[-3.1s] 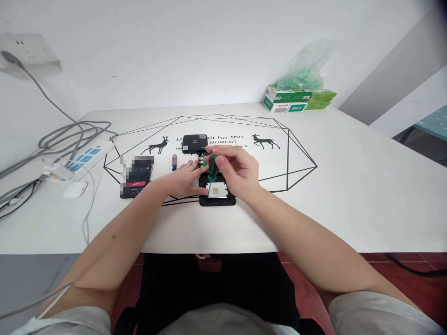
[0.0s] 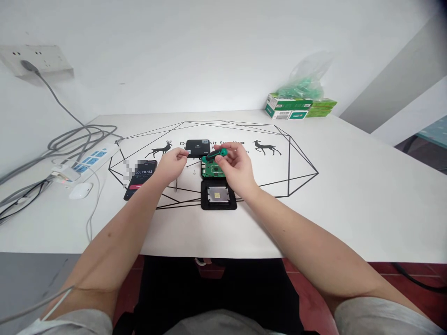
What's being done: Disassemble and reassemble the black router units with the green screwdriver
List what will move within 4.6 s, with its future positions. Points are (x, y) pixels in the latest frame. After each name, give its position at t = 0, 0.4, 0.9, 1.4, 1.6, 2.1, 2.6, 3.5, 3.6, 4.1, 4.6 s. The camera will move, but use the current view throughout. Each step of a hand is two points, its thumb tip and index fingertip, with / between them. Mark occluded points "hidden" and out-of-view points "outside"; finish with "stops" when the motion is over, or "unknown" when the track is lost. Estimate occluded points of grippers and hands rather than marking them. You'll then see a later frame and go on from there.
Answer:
green and black screwdriver: (211, 155) (233, 154) (233, 154) (233, 154) (232, 155) (230, 155) (225, 161) (233, 164) (234, 164) (232, 168) (238, 164)
left hand: (185, 160)/(189, 156) (207, 175)/(208, 175) (209, 182)/(211, 180) (212, 183)/(207, 183) (212, 186)/(207, 185) (213, 189)/(211, 189) (225, 193)/(227, 195) (224, 191)/(230, 196) (224, 192)/(231, 195) (224, 188)/(229, 192) (220, 202)/(225, 178)
right hand: (216, 157)/(221, 149) (243, 141)/(249, 135) (244, 140)/(249, 135) (244, 140)/(250, 135) (240, 141)/(247, 135) (232, 141)/(237, 133) (221, 163)/(215, 148) (223, 160)/(231, 152) (224, 160)/(232, 153) (240, 160)/(230, 153) (230, 156)/(241, 156)

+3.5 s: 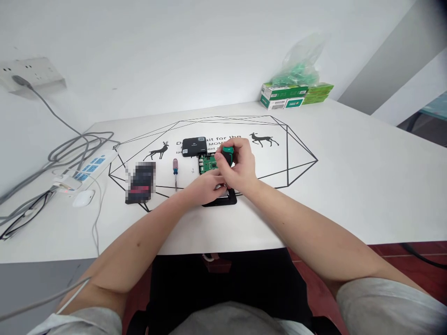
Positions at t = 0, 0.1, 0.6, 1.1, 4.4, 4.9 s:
left hand: (223, 187)/(230, 191) (223, 187)/(230, 191) (223, 184)/(228, 188) (220, 198)/(223, 174) (220, 199)/(224, 180) unknown
right hand: (217, 156)/(224, 148) (219, 156)/(226, 148) (233, 154)/(223, 149) (224, 151)/(235, 150) (230, 151)/(223, 152) (217, 151)/(228, 149)

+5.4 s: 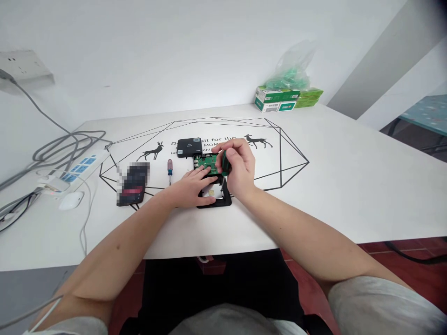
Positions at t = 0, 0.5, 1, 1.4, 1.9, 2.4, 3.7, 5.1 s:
green and black screwdriver: (226, 166) (223, 167) (223, 162) (225, 160) (227, 160) (221, 163) (224, 161) (237, 150)
right hand: (227, 147)/(224, 152) (219, 150)/(222, 152) (216, 154)/(217, 152) (219, 151)/(222, 150) (210, 156)/(222, 151) (220, 154)/(218, 152) (213, 151)/(218, 150) (233, 149)/(234, 147)

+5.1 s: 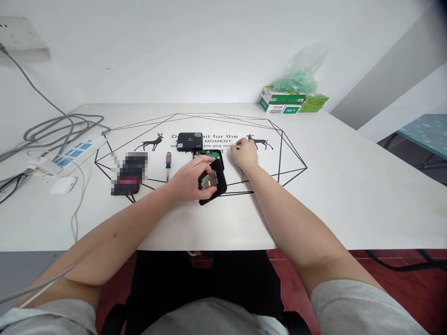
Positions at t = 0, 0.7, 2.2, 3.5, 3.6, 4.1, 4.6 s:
black router cover with metal plate and label: (212, 181) (203, 167) (209, 162) (209, 166) stops
black router case with green circuit board: (208, 161) (208, 161) (209, 166) (209, 172) stops
left hand: (212, 187)/(210, 177) (206, 172)/(200, 160) (192, 166)/(195, 164) (200, 170)/(194, 155) stops
right hand: (234, 147)/(234, 145) (211, 168)/(200, 150) (209, 176)/(201, 154) (207, 182)/(198, 162) (206, 183)/(198, 161) (205, 184)/(198, 161) (199, 168)/(200, 154)

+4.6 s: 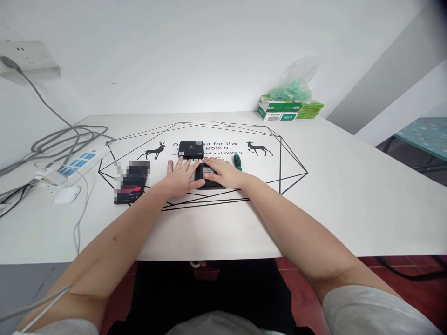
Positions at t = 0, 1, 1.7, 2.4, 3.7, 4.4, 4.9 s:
green and black screwdriver: (237, 164) (239, 163) (209, 160) (223, 150) (209, 161) (223, 156) (223, 158)
left hand: (202, 179)/(198, 163) (181, 168)/(186, 172) (179, 171)/(189, 172) (189, 169)/(195, 167) (178, 175)/(191, 167) (194, 170)/(197, 170) (196, 171)/(198, 170)
right hand: (201, 176)/(202, 161) (228, 163)/(236, 160) (208, 158)/(214, 154) (225, 144)/(229, 144) (209, 158)/(213, 156) (226, 147)/(229, 145) (226, 149)/(227, 146)

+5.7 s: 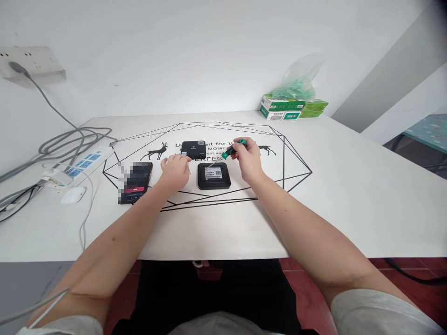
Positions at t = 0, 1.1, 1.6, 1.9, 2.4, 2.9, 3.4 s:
green and black screwdriver: (228, 153) (236, 149) (233, 150) (233, 150) (232, 151) (231, 151) (240, 150)
left hand: (185, 166)/(192, 163) (210, 188)/(205, 163) (206, 192)/(197, 156) (204, 191)/(196, 154) (203, 175)/(201, 164) (204, 167)/(206, 172) (210, 166)/(214, 169)
right hand: (232, 145)/(234, 144) (243, 142)/(245, 140) (240, 143)/(242, 141) (239, 143)/(241, 142) (239, 144)/(240, 142) (238, 144)/(240, 141) (246, 143)/(248, 144)

